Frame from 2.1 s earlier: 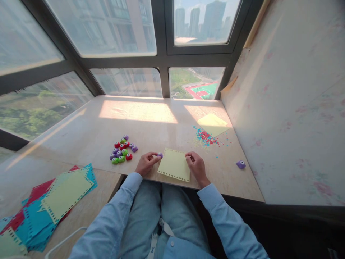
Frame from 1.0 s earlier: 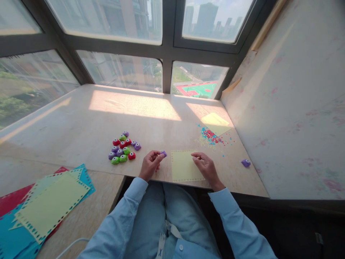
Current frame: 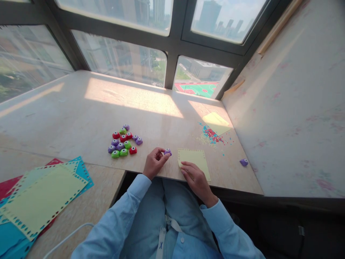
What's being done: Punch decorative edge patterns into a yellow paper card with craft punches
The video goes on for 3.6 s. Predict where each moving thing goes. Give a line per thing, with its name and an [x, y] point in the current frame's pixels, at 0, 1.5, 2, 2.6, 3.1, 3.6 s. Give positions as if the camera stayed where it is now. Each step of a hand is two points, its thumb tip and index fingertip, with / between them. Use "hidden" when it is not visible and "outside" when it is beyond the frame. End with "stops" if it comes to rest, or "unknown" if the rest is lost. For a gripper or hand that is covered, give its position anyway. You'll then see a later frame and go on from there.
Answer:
right hand: [184, 171]/[179, 168] [179, 159]/[177, 162] [191, 157]/[190, 159] [178, 160]/[178, 161] [193, 148]/[192, 151] [211, 137]/[210, 138]

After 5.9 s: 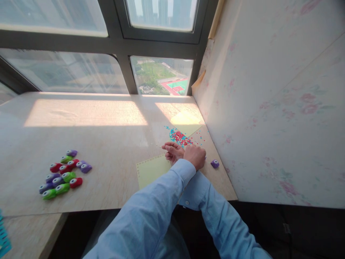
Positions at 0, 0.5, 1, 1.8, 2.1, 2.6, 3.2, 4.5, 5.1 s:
purple craft punch: hidden hidden [194, 157] [194, 157] [194, 157] [194, 157] [193, 158] [181, 166] [170, 163]
left hand: [202, 159]/[201, 156] [196, 157]/[194, 156] [177, 159]/[179, 159] [150, 164]/[150, 156] [149, 162]/[149, 157] [149, 162]/[149, 158] [150, 164]/[150, 158] [149, 168]/[151, 161] [147, 167]/[150, 160]

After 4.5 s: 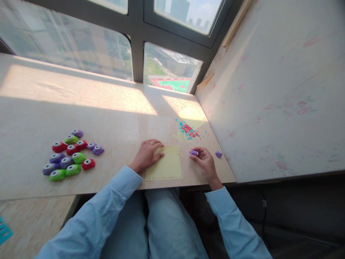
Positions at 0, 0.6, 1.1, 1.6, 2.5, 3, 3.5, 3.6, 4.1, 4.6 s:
purple craft punch: [194, 153] [183, 150] [181, 150] stops
left hand: [163, 154]/[164, 148] [162, 153]/[165, 147] [162, 151]/[164, 147] [161, 149]/[163, 148] stops
right hand: [191, 156]/[194, 150] [183, 153]/[180, 148] [182, 153]/[178, 148] [182, 153]/[177, 149] [182, 153]/[178, 149] [182, 152]/[178, 149] [182, 153]/[176, 149] [182, 153]/[176, 149] [183, 153]/[177, 149] [179, 155]/[178, 148]

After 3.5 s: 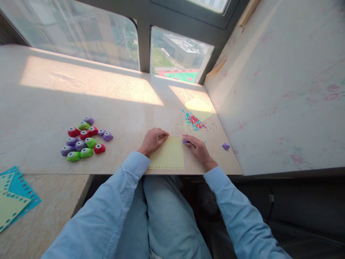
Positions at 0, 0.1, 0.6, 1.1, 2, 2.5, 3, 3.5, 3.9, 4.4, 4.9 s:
left hand: [167, 137]/[169, 137] [167, 137]/[169, 137] [167, 137]/[170, 137] [167, 136]/[170, 135] [167, 134]/[168, 134] [165, 131]/[167, 130] [171, 139]/[173, 136] [171, 140]/[173, 135] stops

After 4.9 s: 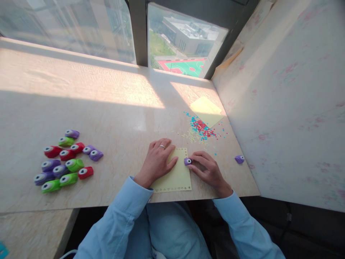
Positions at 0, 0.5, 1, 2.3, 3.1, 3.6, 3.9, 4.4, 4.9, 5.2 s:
purple craft punch: [188, 161] [188, 162] [187, 162] [196, 157] [210, 152] [217, 152] [211, 155] [208, 159] [192, 160] [157, 168]
left hand: [176, 157]/[176, 148] [175, 156]/[175, 148] [173, 152]/[174, 150] [164, 164]/[163, 153] [164, 166]/[164, 158] [163, 165]/[164, 158] [160, 162]/[164, 156] [164, 164]/[165, 152] [149, 162]/[152, 158] [148, 165]/[156, 161]
right hand: [191, 165]/[189, 158] [192, 155]/[194, 155] [183, 157]/[189, 154] [194, 156]/[194, 152] [218, 150]/[210, 146] [227, 150]/[217, 145] [217, 151]/[210, 149] [213, 154]/[207, 150] [190, 163]/[191, 154] [157, 176]/[154, 166]

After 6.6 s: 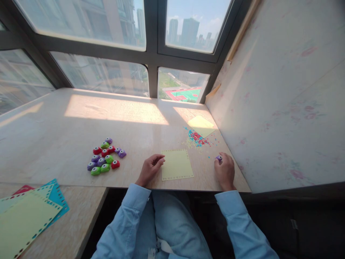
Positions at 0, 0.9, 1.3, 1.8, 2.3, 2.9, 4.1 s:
red craft punch: [115, 165] [115, 165] [114, 166] [137, 166] [158, 162] stops
left hand: [165, 160]/[165, 158] [131, 167]/[131, 164] [117, 168]/[114, 163] [138, 167]/[138, 163] [159, 165]/[159, 161] [164, 165]/[162, 161] [162, 163]/[162, 161]
right hand: [217, 159]/[217, 153] [197, 161]/[196, 158] [196, 162]/[194, 159] [196, 162]/[194, 160] [194, 163]/[192, 161] [185, 170]/[184, 164] [189, 156]/[189, 158]

